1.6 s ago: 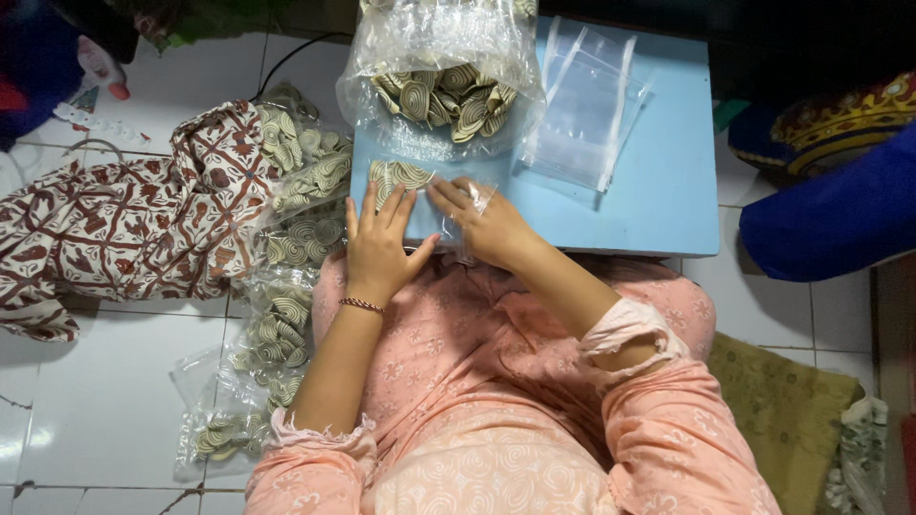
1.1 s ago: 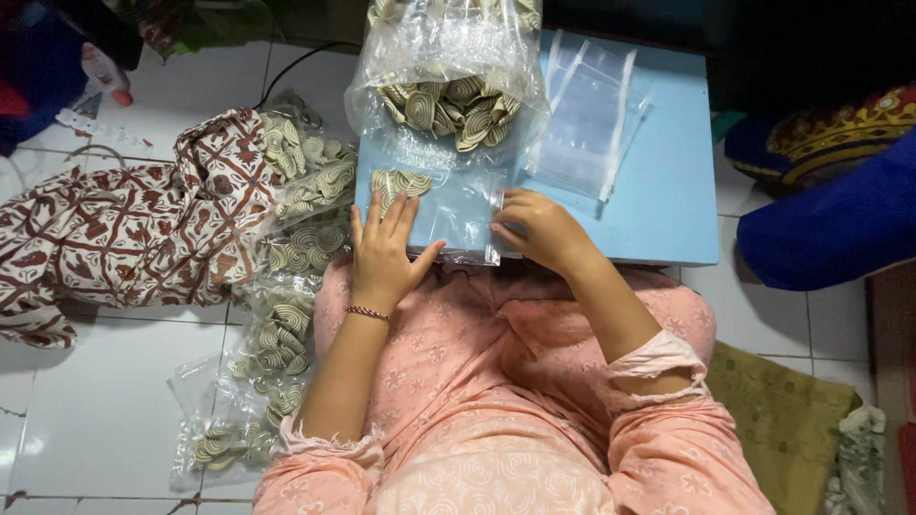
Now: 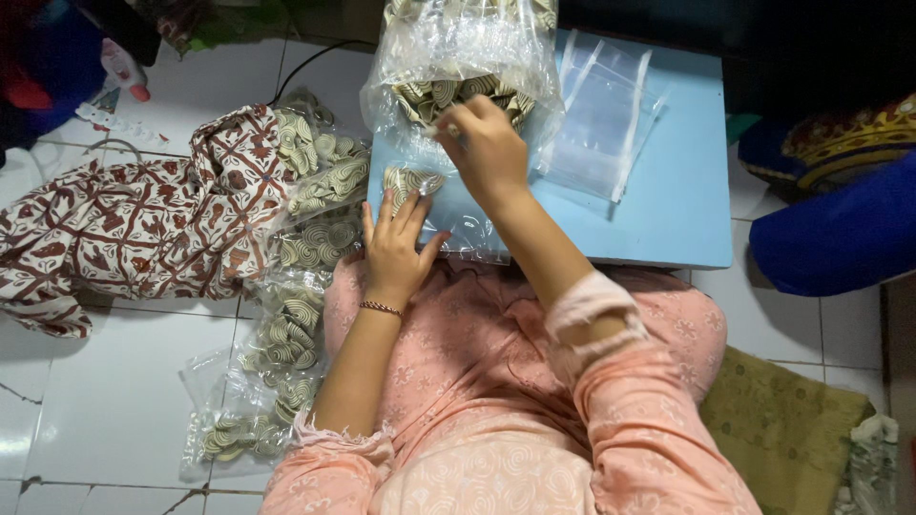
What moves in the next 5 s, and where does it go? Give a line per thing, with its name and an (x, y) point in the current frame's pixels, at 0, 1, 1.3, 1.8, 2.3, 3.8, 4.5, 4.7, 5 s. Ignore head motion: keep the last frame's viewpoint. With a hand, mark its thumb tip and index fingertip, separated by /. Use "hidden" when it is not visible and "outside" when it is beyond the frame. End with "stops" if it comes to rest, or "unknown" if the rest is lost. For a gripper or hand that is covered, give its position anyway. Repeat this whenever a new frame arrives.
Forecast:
round striped spiral cracker: (448, 129) (528, 221) (502, 230) (480, 211) (470, 208) (435, 206) stops
left hand: (448, 233)/(428, 200) (445, 228)/(431, 199) (446, 229)/(430, 197) (449, 232)/(430, 198) (451, 233)/(425, 192) (451, 232)/(412, 179) (448, 235)/(426, 187) (447, 235)/(426, 191) (450, 236)/(408, 181)
right hand: (427, 131)/(441, 131) (538, 216)/(534, 204) (522, 234)/(507, 211) (491, 230)/(496, 218) (493, 224)/(488, 211) (482, 227)/(444, 207) (474, 243)/(439, 208) (461, 234)/(443, 196) (469, 236)/(439, 191)

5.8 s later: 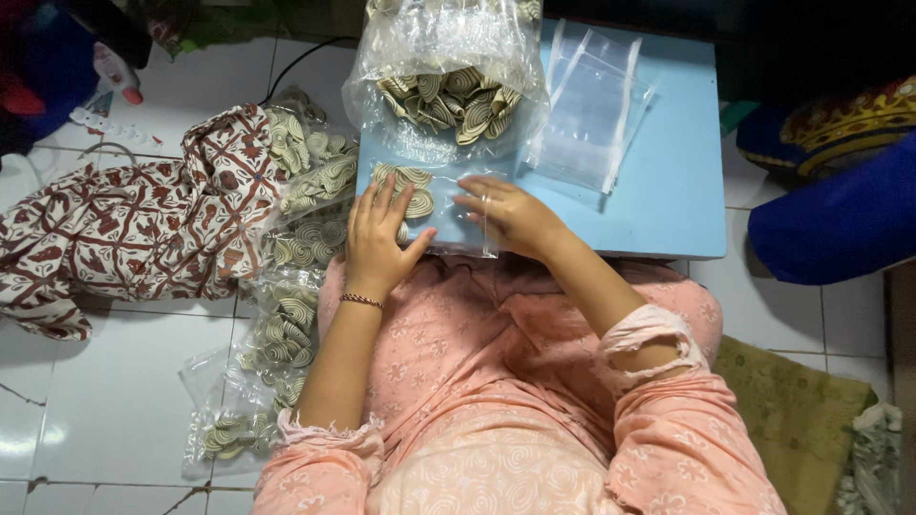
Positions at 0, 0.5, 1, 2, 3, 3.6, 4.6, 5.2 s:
round striped spiral cracker: hidden hidden hidden (513, 207) (501, 213) (476, 230) (445, 229) (435, 229)
left hand: (437, 232)/(411, 186) (436, 230)/(410, 186) (432, 228)/(410, 183) (436, 227)/(410, 186) (453, 227)/(426, 172) (444, 244)/(427, 187) (446, 253)/(427, 186) (448, 247)/(436, 191)
right hand: (469, 215)/(452, 198) (490, 160)/(480, 132) (471, 82)/(476, 70) (521, 209)/(524, 183) (520, 212)/(520, 192) (496, 231)/(487, 209) (473, 226)/(465, 221) (474, 231)/(461, 223)

